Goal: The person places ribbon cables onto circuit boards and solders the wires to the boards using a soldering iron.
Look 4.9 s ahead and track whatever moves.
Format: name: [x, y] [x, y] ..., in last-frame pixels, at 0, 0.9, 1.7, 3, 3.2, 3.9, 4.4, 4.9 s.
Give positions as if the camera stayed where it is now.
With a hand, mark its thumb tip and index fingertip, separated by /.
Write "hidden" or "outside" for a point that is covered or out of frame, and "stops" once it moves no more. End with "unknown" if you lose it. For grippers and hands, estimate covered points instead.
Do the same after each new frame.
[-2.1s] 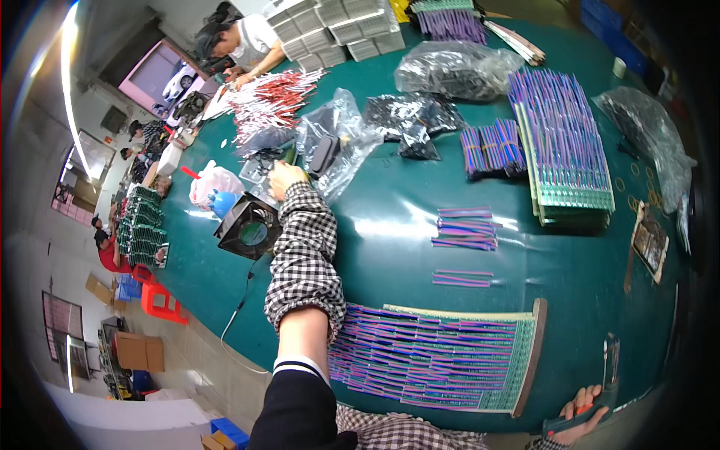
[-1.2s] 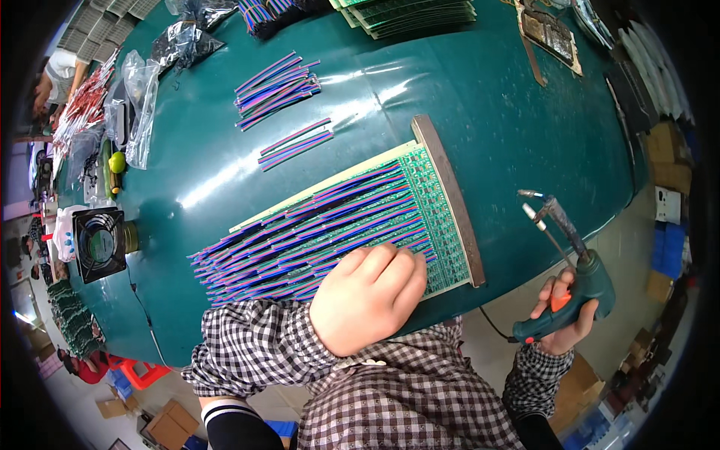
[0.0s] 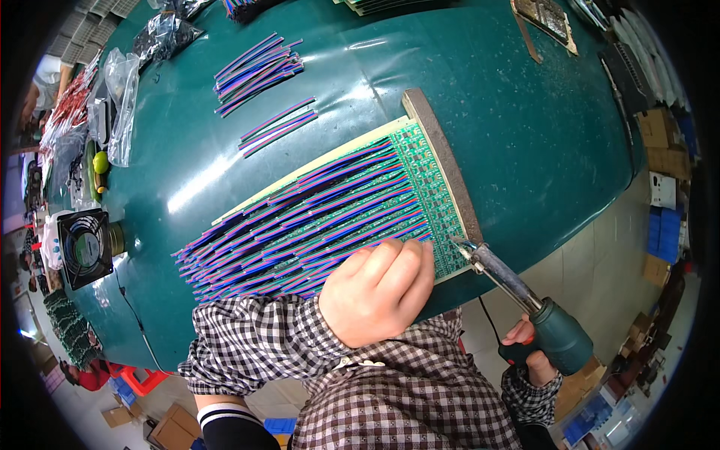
green soldering gun: [544, 315] [533, 317] [528, 316] [531, 317] [530, 317] [533, 319] [530, 319] [526, 319]
right hand: [520, 363]/[526, 312] [507, 364]/[508, 340] [500, 364]/[503, 336] [501, 364]/[503, 339] [500, 365]/[504, 338] [507, 366]/[508, 343] [504, 368]/[505, 345] [500, 368]/[503, 343]

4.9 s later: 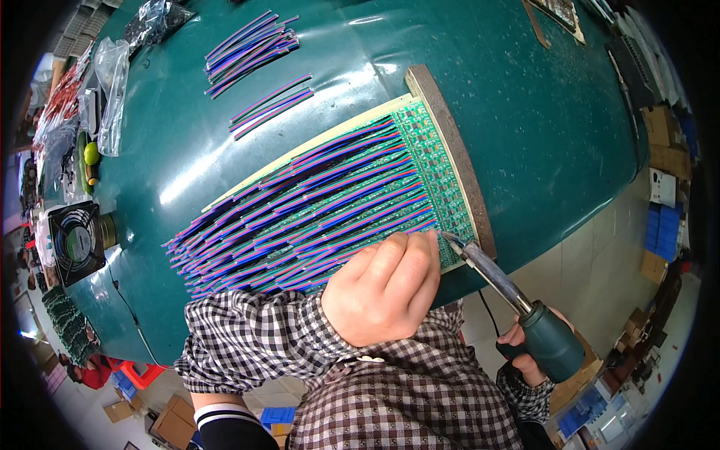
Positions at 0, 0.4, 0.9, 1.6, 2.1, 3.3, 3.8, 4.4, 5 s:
green soldering gun: [532, 313] [546, 308] [590, 192] [590, 200] [605, 237] [538, 313] [531, 312] [533, 314] [540, 314]
multicolored ribbon cable: [273, 115] [273, 115] [273, 115] [306, 124] [374, 234] [399, 252] stops
left hand: [415, 262]/[425, 235] [413, 259]/[423, 233] [349, 239]/[358, 207] [310, 122]/[301, 115] [352, 248]/[372, 228] [419, 273]/[432, 244] stops
right hand: [506, 364]/[508, 336] [523, 358]/[539, 303] [607, 213]/[572, 195] [607, 225]/[567, 201] [617, 270]/[579, 232] [511, 364]/[514, 336] [505, 363]/[510, 331] [504, 366]/[511, 333] [496, 374]/[530, 309]

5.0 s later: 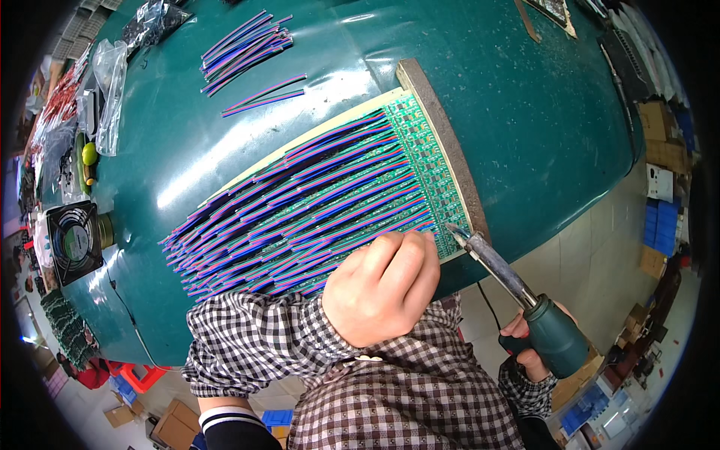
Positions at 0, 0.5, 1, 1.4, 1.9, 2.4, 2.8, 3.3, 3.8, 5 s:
right hand: [495, 368]/[527, 302] [505, 358]/[508, 329] [506, 359]/[508, 327] [490, 369]/[529, 304] [504, 357]/[506, 328] [513, 360]/[509, 329] [509, 362]/[508, 335] [502, 361]/[505, 329] [515, 363]/[509, 327] [502, 360]/[505, 329]

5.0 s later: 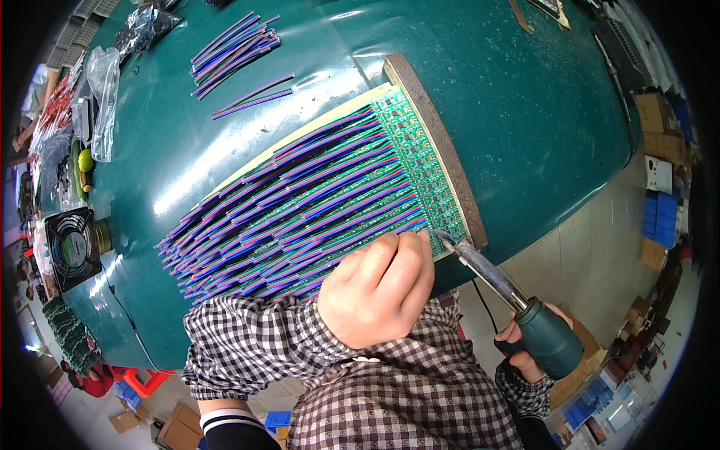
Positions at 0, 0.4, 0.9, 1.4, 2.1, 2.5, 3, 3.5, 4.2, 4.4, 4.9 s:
green soldering gun: [530, 310] [534, 310] [579, 172] [574, 135] [572, 144] [574, 147] [581, 141] [604, 223] [546, 310] [536, 313] [527, 312]
multicolored ribbon cable: [253, 103] [253, 103] [253, 103] [281, 100] [257, 105] [260, 100] [207, 82] [389, 256] [395, 255] stops
left hand: [408, 263]/[420, 237] [412, 267]/[423, 240] [415, 270]/[424, 234] [269, 104]/[260, 98] [246, 116]/[238, 100] [262, 100]/[252, 96] [198, 99]/[201, 84] [408, 284]/[429, 248] stops
right hand: [502, 358]/[504, 328] [508, 359]/[506, 337] [590, 186]/[557, 171] [588, 142]/[548, 135] [585, 157]/[550, 146] [592, 166]/[550, 150] [601, 162]/[556, 144] [618, 259]/[579, 216] [530, 365]/[526, 309] [511, 366]/[514, 324] [501, 364]/[513, 314]

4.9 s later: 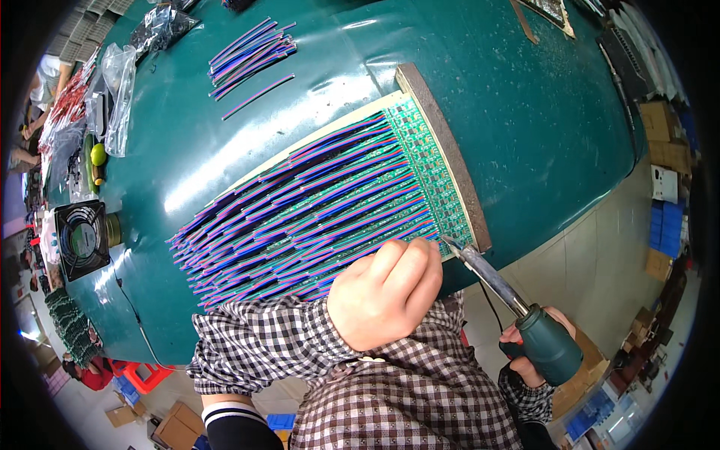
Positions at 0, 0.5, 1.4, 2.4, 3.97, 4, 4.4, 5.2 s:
green soldering gun: [530, 315] [538, 316] [533, 317] [537, 318] [533, 319] [533, 318] [535, 320] [593, 200]
right hand: [503, 365]/[516, 316] [507, 367]/[513, 328] [507, 368]/[508, 335] [510, 369]/[510, 335] [508, 369]/[506, 335] [508, 369]/[506, 335] [508, 369]/[508, 335] [608, 229]/[566, 202]

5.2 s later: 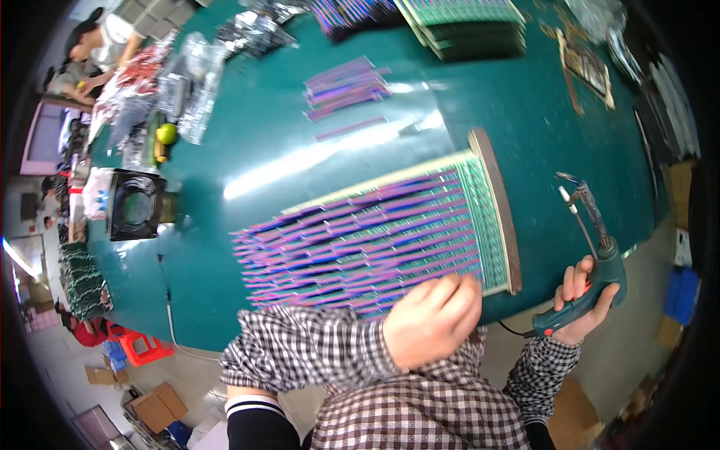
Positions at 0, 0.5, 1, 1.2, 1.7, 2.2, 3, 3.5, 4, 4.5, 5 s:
green soldering gun: [606, 259] [606, 243] [605, 246] [604, 281] [573, 352] [541, 358] stops
multicolored ribbon cable: [350, 129] [356, 129] [416, 224] [447, 284] [447, 293] stops
left hand: [457, 317]/[477, 285] [364, 129]/[358, 123] [422, 230]/[426, 214] [451, 290]/[462, 271] [451, 312]/[475, 286] stops
right hand: [616, 284]/[584, 259] [615, 262]/[585, 241] [614, 270]/[582, 244] [613, 311]/[581, 279] [552, 395]/[555, 344] [515, 397]/[519, 370] [510, 394]/[515, 368] [514, 393]/[513, 368] [508, 396]/[512, 370] [514, 399]/[512, 372] [506, 397]/[510, 375]

